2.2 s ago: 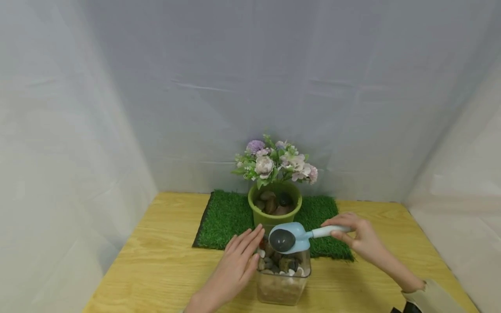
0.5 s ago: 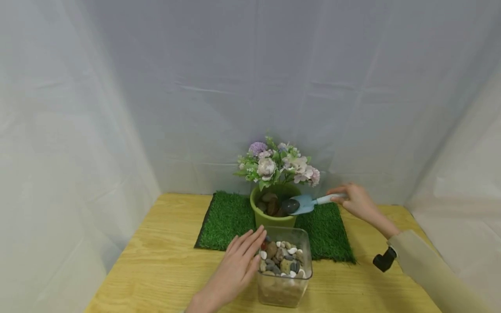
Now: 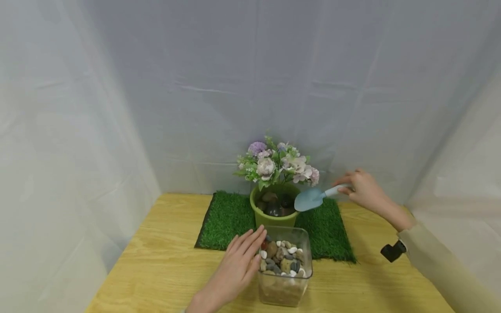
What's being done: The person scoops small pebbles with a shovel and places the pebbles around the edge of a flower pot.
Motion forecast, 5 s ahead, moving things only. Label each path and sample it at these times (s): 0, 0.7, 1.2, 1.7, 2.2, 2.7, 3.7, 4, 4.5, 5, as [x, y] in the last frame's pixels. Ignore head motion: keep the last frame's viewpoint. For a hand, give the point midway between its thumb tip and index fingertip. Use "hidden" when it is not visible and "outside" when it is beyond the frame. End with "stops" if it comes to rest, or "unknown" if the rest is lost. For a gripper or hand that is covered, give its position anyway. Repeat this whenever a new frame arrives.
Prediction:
light blue shovel with white handle: [315, 197] [318, 204] [315, 220] [305, 241] [306, 232] [296, 245] [292, 249] [297, 248] [295, 249] [291, 255]
scoopful of small white and grey pebbles: hidden hidden hidden hidden hidden hidden hidden hidden [282, 270] [271, 267]
right hand: [326, 188] [336, 199] [333, 214] [319, 226] [315, 212] [298, 223] [295, 225] [299, 226] [301, 232] [303, 238]

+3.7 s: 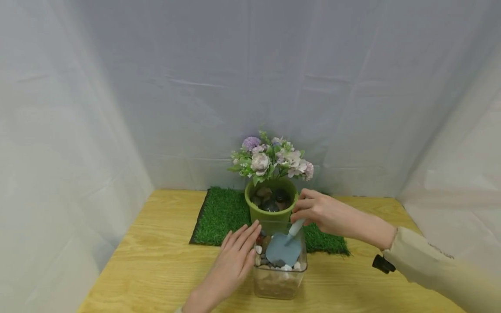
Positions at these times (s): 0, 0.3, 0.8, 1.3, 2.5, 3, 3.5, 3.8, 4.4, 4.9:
light blue shovel with white handle: [287, 243] [292, 243] [290, 244] [286, 249] [297, 242] [309, 208] [311, 194] [310, 193] [316, 190] [309, 212]
scoopful of small white and grey pebbles: hidden hidden [278, 265] [266, 262] [273, 246] [286, 207] [290, 196] [290, 201] [283, 205] [283, 205]
right hand: [290, 220] [294, 221] [296, 227] [298, 233] [315, 233] [326, 205] [322, 189] [320, 187] [330, 185] [328, 203]

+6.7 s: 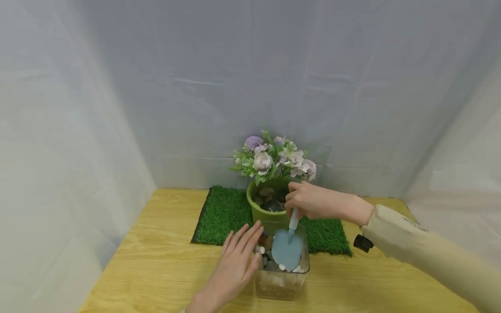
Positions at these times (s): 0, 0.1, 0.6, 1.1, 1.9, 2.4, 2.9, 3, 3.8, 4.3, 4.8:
light blue shovel with white handle: [289, 243] [290, 243] [293, 244] [290, 246] [290, 245] [293, 248] [287, 252] [286, 251] [293, 247] [299, 242] [299, 240]
scoopful of small white and brown pebbles: hidden hidden hidden hidden hidden [279, 265] [273, 264] [271, 262] [275, 258] [278, 249] [278, 244]
right hand: [284, 215] [285, 216] [292, 220] [292, 219] [286, 218] [294, 227] [292, 232] [291, 232] [303, 228] [313, 233] [319, 234]

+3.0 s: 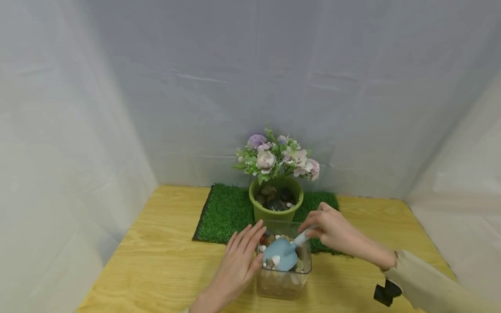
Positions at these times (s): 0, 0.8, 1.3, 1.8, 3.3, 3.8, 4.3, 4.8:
light blue shovel with white handle: [287, 251] [294, 247] [300, 243] [301, 240] [314, 191] [322, 190] [323, 190] [323, 206]
scoopful of small white and brown pebbles: [272, 262] [277, 257] [279, 249] [280, 244] [296, 194] [288, 199] stops
right hand: [293, 232] [306, 228] [315, 234] [322, 235] [327, 189] [336, 186] [339, 190] [341, 204]

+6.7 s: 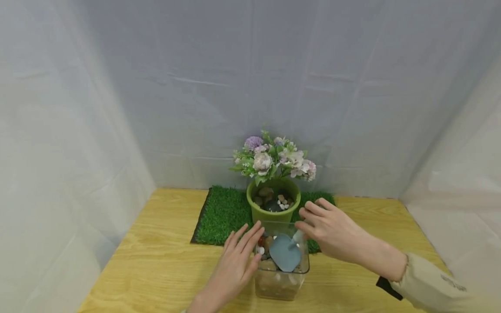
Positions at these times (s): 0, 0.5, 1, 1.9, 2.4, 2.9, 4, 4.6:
light blue shovel with white handle: [290, 249] [283, 250] [284, 249] [299, 229] [295, 196] [285, 196] [310, 195] [316, 210]
flat tan pebble: [268, 265] [264, 266] [265, 262] [276, 234] [274, 199] [267, 202] [262, 206] [262, 206]
right hand: [294, 227] [290, 232] [296, 233] [315, 221] [308, 193] [294, 189] [324, 190] [327, 196]

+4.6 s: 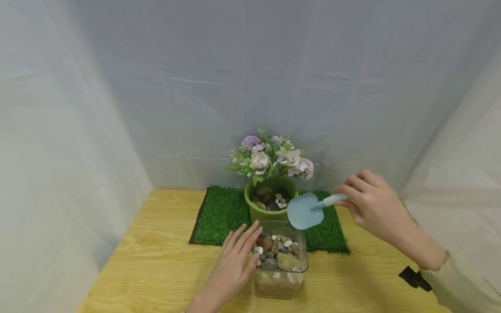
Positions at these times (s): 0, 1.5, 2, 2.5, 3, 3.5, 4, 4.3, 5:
light blue shovel with white handle: [313, 209] hidden [295, 237] [291, 245] [281, 242] [282, 250] [287, 245] [293, 242] [289, 194]
scoopful of white and pinkish pebbles: hidden hidden hidden hidden [261, 253] [260, 257] [263, 250] [268, 245] [268, 192]
right hand: [325, 195] [278, 217] [296, 217] [294, 229] [292, 228] [292, 237] [300, 235] [307, 233] [301, 195]

